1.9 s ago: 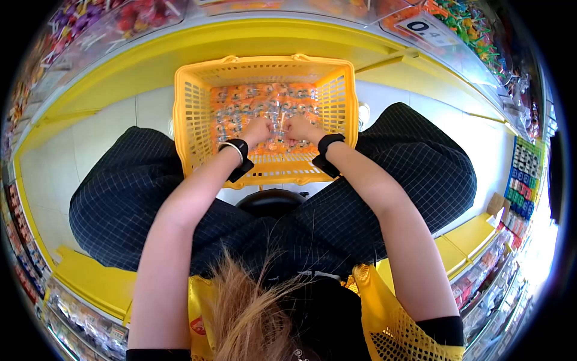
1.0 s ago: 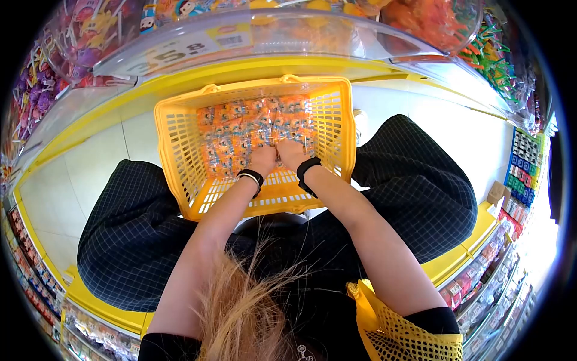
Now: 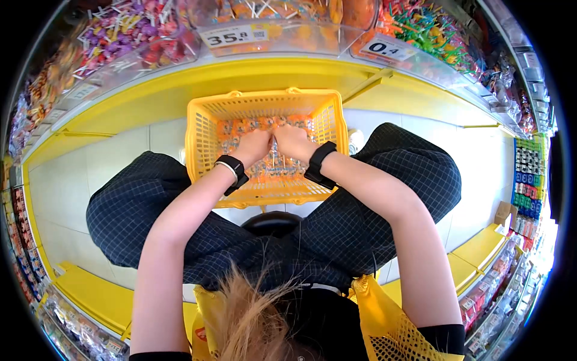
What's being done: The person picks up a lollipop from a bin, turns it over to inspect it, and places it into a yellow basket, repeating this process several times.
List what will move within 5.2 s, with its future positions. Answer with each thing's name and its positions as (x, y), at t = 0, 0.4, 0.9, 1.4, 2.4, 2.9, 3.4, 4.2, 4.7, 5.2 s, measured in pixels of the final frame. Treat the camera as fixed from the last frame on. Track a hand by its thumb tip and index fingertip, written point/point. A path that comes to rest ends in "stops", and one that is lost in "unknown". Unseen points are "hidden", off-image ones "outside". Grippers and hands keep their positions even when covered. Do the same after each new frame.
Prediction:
orange-wrapped lollipop: hidden hidden hidden (281, 26) (303, 27) (291, 51) (291, 66) (278, 72) (264, 74) (256, 65)
left hand: (271, 143)/(268, 141) (254, 83)/(257, 78) (257, 13)/(261, 12) (272, 30)/(275, 20) (273, 36)/(293, 29) (288, 41)/(286, 37) (287, 52)/(283, 52) (293, 79)/(279, 54) (272, 81)/(265, 64) (249, 65)/(241, 60)
right hand: (282, 144)/(282, 141) (265, 94)/(267, 88) (287, 1)/(287, 1) (292, 28)/(288, 19) (317, 9)/(295, 23) (301, 35)/(285, 42) (304, 52)/(309, 55) (290, 56)/(295, 54) (280, 71)/(282, 60) (286, 64)/(301, 43)

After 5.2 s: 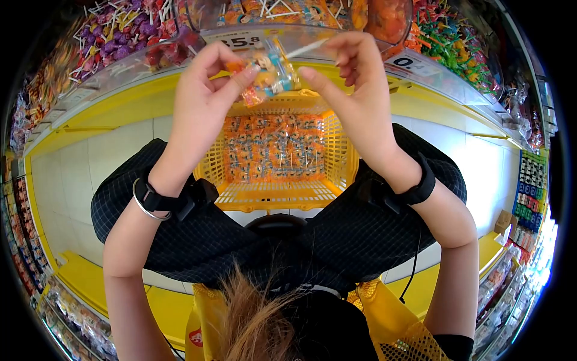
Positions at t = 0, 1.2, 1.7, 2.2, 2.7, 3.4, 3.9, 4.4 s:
orange-wrapped lollipop: (266, 75) (267, 150) (261, 166) (263, 170) (258, 170) hidden hidden hidden
left hand: (258, 74)/(247, 67) (263, 150)/(257, 146) (258, 163)/(255, 162) (258, 167)/(255, 165) (256, 170)/(247, 163) (256, 128)/(255, 128) (256, 15)/(266, 6) outside
right hand: (303, 77)/(324, 51) (270, 149)/(273, 150) (269, 162)/(266, 162) (270, 163)/(270, 163) (267, 165)/(266, 160) (268, 124)/(273, 121) (306, 8)/(319, 10) (316, 6)/outside

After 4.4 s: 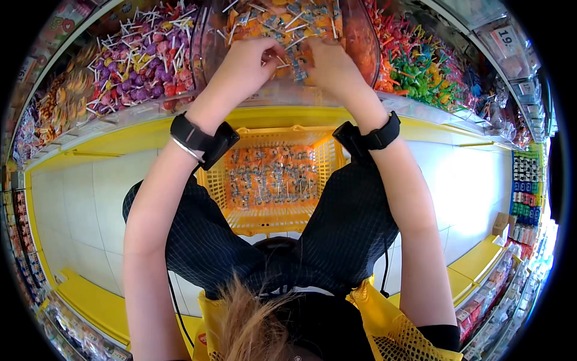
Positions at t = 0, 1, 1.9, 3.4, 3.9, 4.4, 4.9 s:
orange-wrapped lollipop: (300, 65) (287, 48) (288, 160) (288, 151) (284, 148) (257, 175) (237, 185)
left hand: (278, 59)/(280, 51) (258, 32)/(255, 15) (289, 138)/(284, 134) (276, 134)/(275, 128) (272, 141)/(276, 119) (254, 185)/(259, 164) (239, 188)/(234, 181)
right hand: (302, 60)/(306, 46) (290, 53)/(296, 46) (298, 134)/(297, 129) (286, 143)/(282, 143) (280, 155)/(276, 143) (262, 188)/(265, 166) (242, 185)/(245, 186)

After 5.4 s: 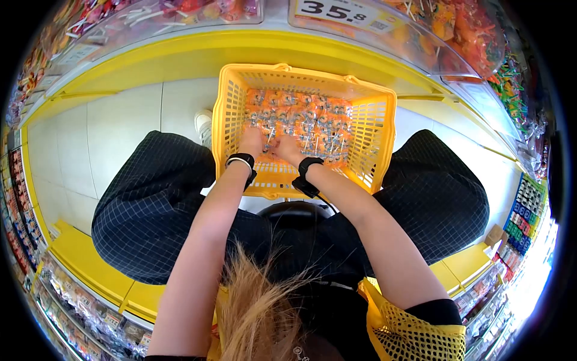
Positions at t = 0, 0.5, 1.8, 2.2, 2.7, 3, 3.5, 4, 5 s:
orange-wrapped lollipop: hidden hidden hidden hidden (410, 18) (435, 10) (480, 100) (440, 81) (416, 64)
left hand: (260, 143)/(260, 138) (262, 151)/(259, 144) (458, 62)/(459, 52) outside (399, 0)/(395, 13) outside (442, 84)/(448, 65) (417, 103)/(393, 106) (389, 87)/(381, 96)
right hand: (270, 148)/(275, 147) (272, 152)/(280, 152) (475, 81)/(477, 77) (443, 20)/(439, 8) (416, 31)/(416, 18) (445, 0)/outside (501, 86)/(467, 103) (439, 112)/(433, 79) (425, 104)/(421, 88)

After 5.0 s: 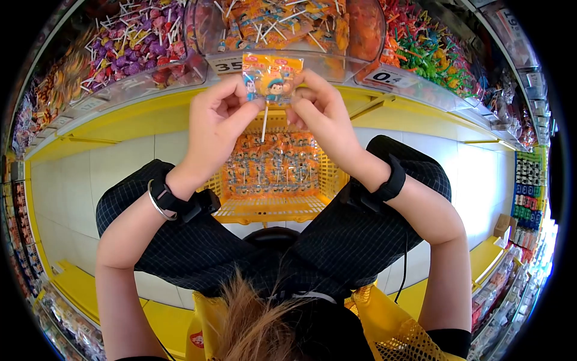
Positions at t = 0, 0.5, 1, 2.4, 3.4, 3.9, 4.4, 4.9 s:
orange-wrapped lollipop: (272, 79) (260, 90) (269, 95) (265, 124) (250, 118) (251, 124) (256, 131) (259, 132)
left hand: (258, 99)/(250, 105) (244, 110)/(228, 124) (245, 116)/(231, 127) (267, 110)/(267, 103) (249, 106)/(251, 104) (267, 120)/(254, 115) (268, 130)/(264, 120) (271, 131)/(270, 119)
right hand: (292, 100)/(287, 91) (273, 104)/(281, 100) (272, 112)/(265, 95) (277, 111)/(277, 98) (268, 110)/(261, 99) (272, 113)/(266, 109) (269, 120)/(279, 115) (269, 119)/(282, 117)

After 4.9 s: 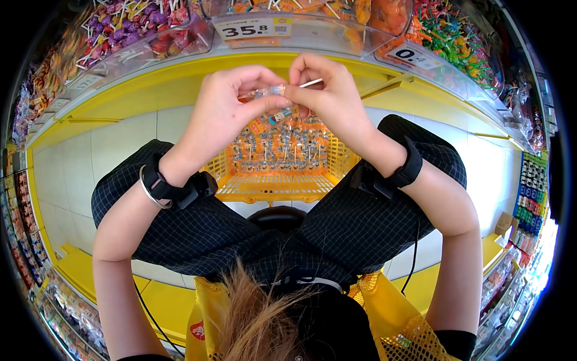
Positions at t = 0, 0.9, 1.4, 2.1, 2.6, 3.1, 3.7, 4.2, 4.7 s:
orange-wrapped lollipop: (270, 102) (287, 113) (253, 135) (242, 161) (243, 165) (244, 164) hidden hidden hidden
left hand: (283, 101)/(283, 88) (283, 92)/(281, 78) (246, 110)/(242, 96) (233, 150)/(234, 149) (235, 154)/(236, 157) (241, 159)/(241, 161) (239, 141)/(239, 140) (290, 65)/(299, 55) outside
right hand: (282, 88)/(297, 87) (291, 57)/(288, 69) (262, 117)/(258, 110) (246, 155)/(245, 155) (242, 157)/(242, 157) (245, 153)/(245, 150) (275, 130)/(277, 131) (315, 63)/(308, 61) outside

